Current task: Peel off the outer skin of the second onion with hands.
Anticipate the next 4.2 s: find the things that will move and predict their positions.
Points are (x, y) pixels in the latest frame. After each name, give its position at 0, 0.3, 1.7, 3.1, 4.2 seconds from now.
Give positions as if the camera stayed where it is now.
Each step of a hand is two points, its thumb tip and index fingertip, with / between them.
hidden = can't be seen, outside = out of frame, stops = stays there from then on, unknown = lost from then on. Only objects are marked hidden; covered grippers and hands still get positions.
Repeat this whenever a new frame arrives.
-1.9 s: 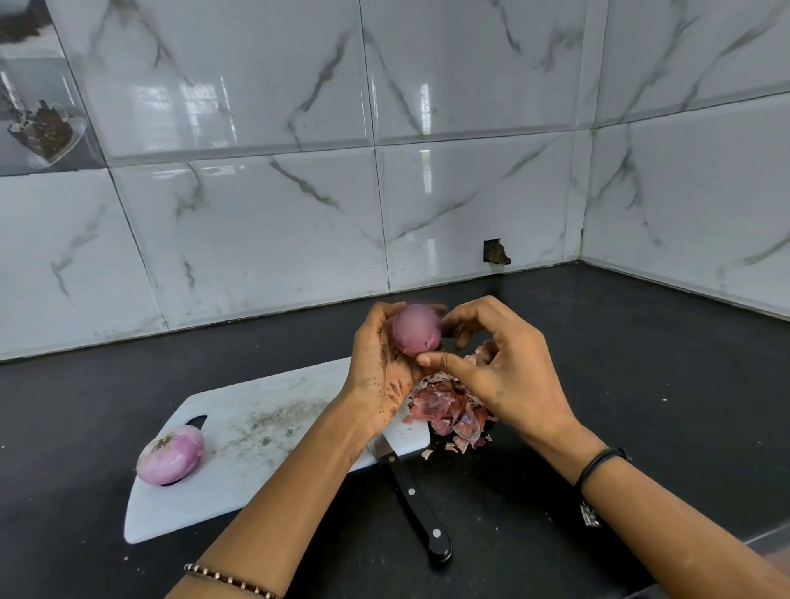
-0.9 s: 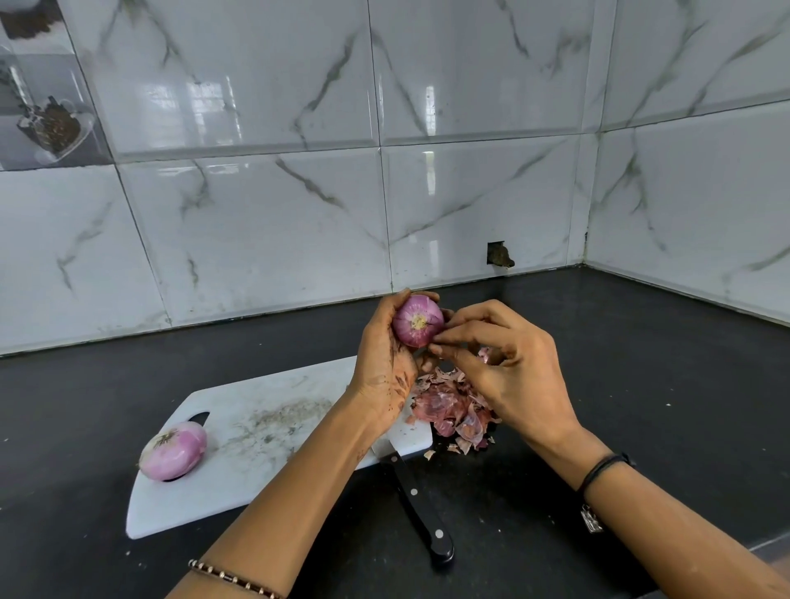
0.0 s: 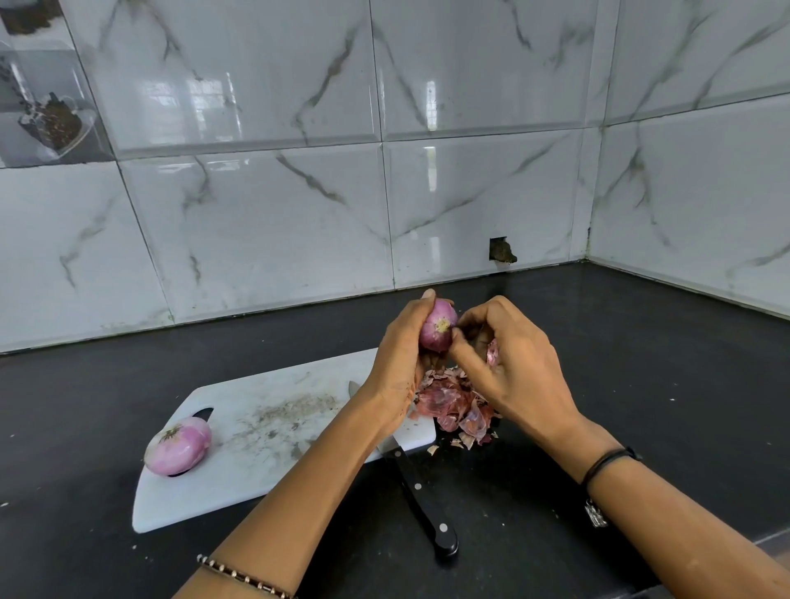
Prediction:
small red onion: (437, 325) (419, 318) (419, 325) (428, 339) (401, 337)
left hand: (432, 293)/(457, 309) (410, 285)/(434, 304) (407, 292)/(453, 332) (424, 295)/(447, 328) (379, 306)/(414, 336)
right hand: (450, 333)/(456, 329) (444, 352)/(455, 349) (452, 350)/(461, 354) (419, 368)/(441, 335) (442, 351)/(448, 347)

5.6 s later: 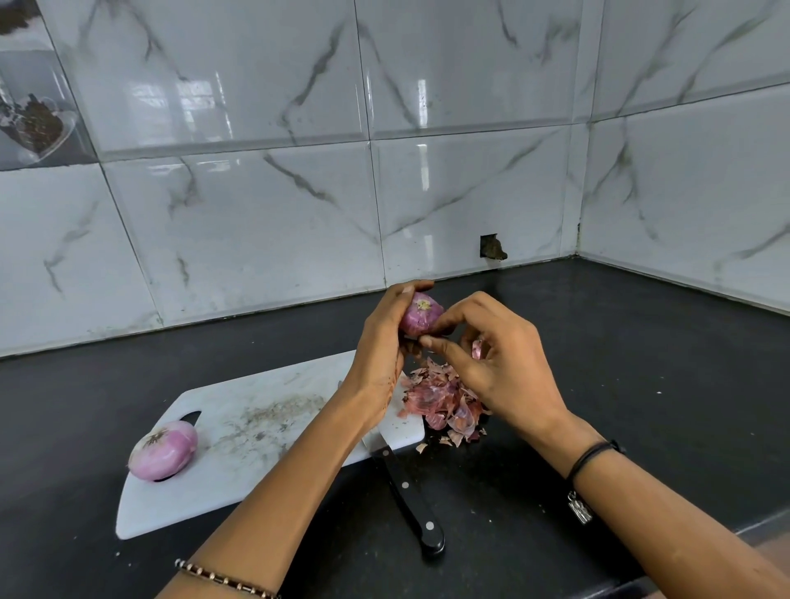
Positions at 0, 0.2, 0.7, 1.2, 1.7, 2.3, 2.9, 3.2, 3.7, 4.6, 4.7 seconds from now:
small red onion: (420, 315) (421, 318) (422, 316) (417, 319) (413, 329) (407, 334) (408, 339) stops
left hand: (409, 290)/(435, 288) (409, 291)/(432, 287) (420, 294)/(425, 279) (407, 289)/(421, 319) (406, 295)/(447, 336) (410, 291)/(441, 309) (425, 304)/(438, 294) (425, 315)/(446, 298) (412, 309)/(430, 307) (397, 305)/(418, 308) (401, 307)/(423, 313)
right hand: (426, 341)/(435, 328) (428, 339)/(434, 307) (439, 332)/(437, 321) (453, 314)/(454, 306) (420, 342)/(428, 303) (421, 344)/(418, 312) (402, 371)/(416, 316) (397, 380)/(423, 339) (401, 370)/(417, 336) (423, 343)/(421, 336) (424, 344)/(424, 343)

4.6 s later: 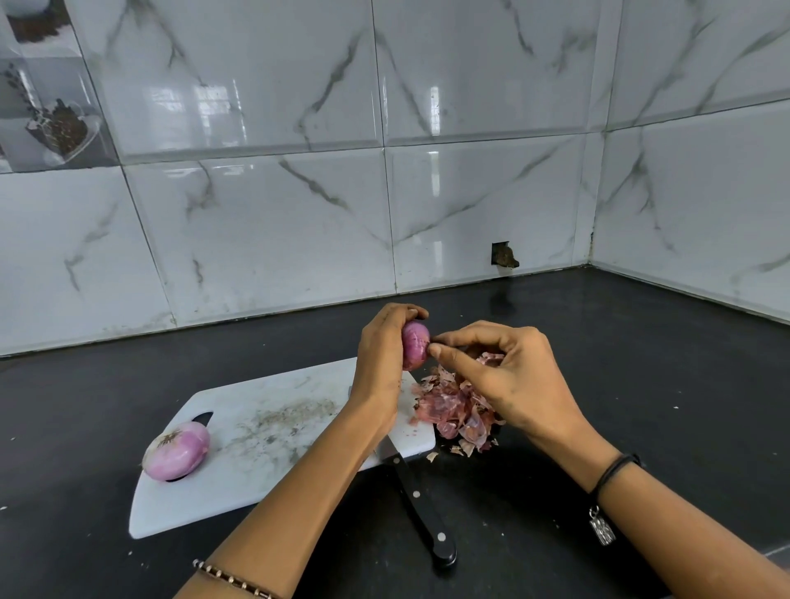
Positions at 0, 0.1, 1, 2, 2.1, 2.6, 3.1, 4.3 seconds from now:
small red onion: (413, 345) (415, 348) (445, 332) (438, 330) (434, 330) (438, 335) (432, 329) (448, 314)
left hand: (410, 312)/(431, 315) (413, 314)/(435, 320) (468, 350)/(462, 313) (462, 338)/(444, 307) (460, 341)/(438, 303) (456, 340)/(445, 320) (434, 319)/(442, 329) (453, 348)/(438, 295)
right hand: (435, 350)/(434, 344) (436, 352)/(437, 350) (465, 329)/(469, 336) (467, 327)/(467, 328) (462, 331)/(464, 313) (461, 327)/(458, 321) (463, 321)/(458, 315) (457, 341)/(467, 310)

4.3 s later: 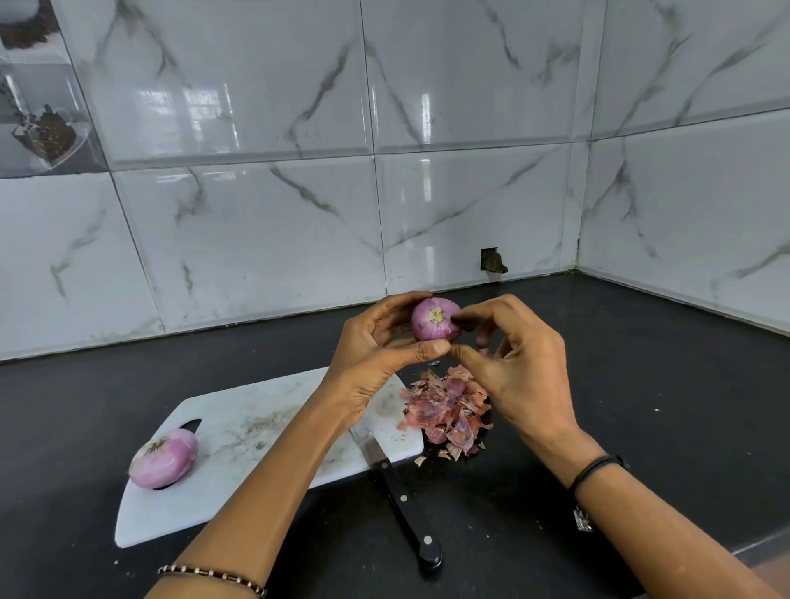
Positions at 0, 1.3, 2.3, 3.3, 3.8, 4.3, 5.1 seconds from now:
small red onion: (436, 320) (436, 328) (437, 338) (419, 316) (401, 313) (436, 323) (427, 327)
left hand: (441, 353)/(426, 301) (444, 359)/(427, 308) (449, 356)/(436, 324) (404, 303)/(426, 318) (386, 306)/(414, 312) (421, 321)/(445, 319) (428, 351)/(430, 312)
right hand: (444, 346)/(454, 316) (450, 355)/(456, 340) (454, 340)/(459, 335) (448, 360)/(470, 361) (477, 344)/(478, 351) (455, 325)/(453, 306) (431, 354)/(447, 323)

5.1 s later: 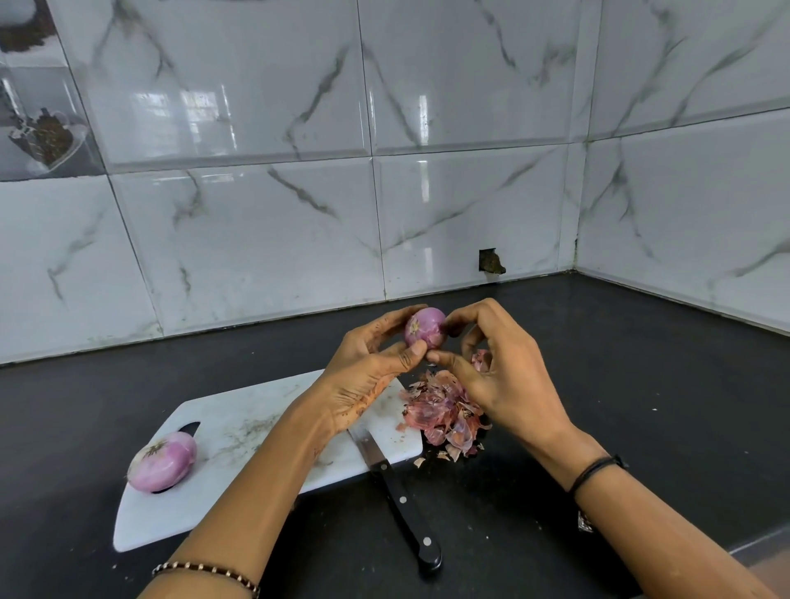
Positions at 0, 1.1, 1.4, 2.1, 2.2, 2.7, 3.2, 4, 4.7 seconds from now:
small red onion: (426, 329) (423, 337) (424, 331) (428, 335) (428, 335) (408, 321) (426, 325) (434, 324) (438, 337)
left hand: (427, 353)/(428, 313) (427, 345)/(434, 326) (416, 325)/(427, 332) (423, 323)/(434, 333) (424, 321)/(436, 333) (395, 303)/(416, 328) (414, 316)/(432, 329) (452, 353)/(433, 309) (450, 366)/(441, 321)
right hand: (430, 355)/(445, 324) (441, 343)/(437, 333) (429, 356)/(424, 348) (442, 341)/(439, 319) (443, 342)/(437, 331) (451, 350)/(445, 353) (440, 339)/(450, 313) (447, 354)/(449, 313) (445, 359)/(453, 343)

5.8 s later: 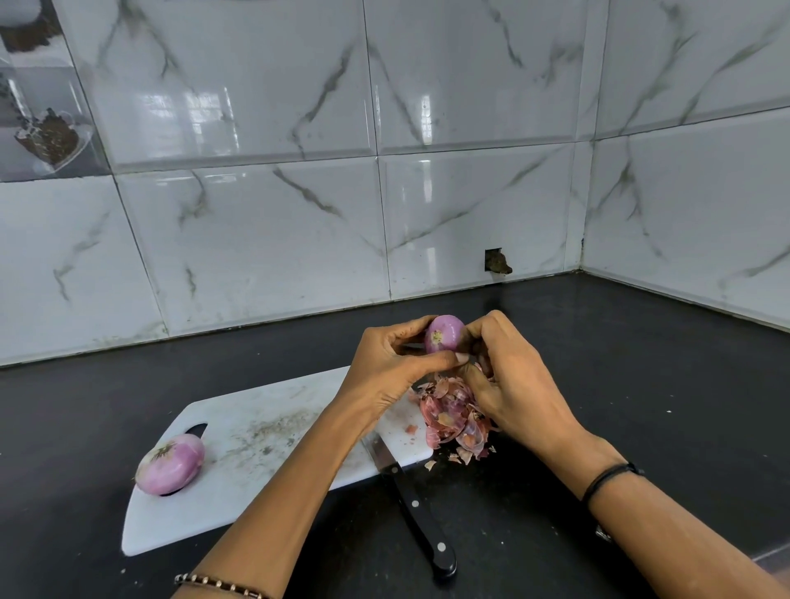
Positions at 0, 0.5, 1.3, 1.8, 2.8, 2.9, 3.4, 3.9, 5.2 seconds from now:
small red onion: (446, 336) (437, 346) (433, 335) (438, 332) (436, 328) (436, 330) (444, 346) (410, 326) (437, 334)
left hand: (465, 361)/(453, 322) (458, 360)/(450, 326) (433, 324)/(447, 335) (428, 329)/(450, 334) (446, 347)/(437, 305) (447, 348)/(438, 307) (454, 344)/(451, 329) (404, 305)/(419, 324) (425, 319)/(446, 327)
right hand: (459, 361)/(461, 348) (457, 349)/(448, 338) (459, 347)/(450, 337) (454, 337)/(458, 322) (450, 343)/(451, 335) (451, 343)/(452, 340) (461, 345)/(460, 344) (448, 349)/(447, 349) (452, 341)/(454, 333)

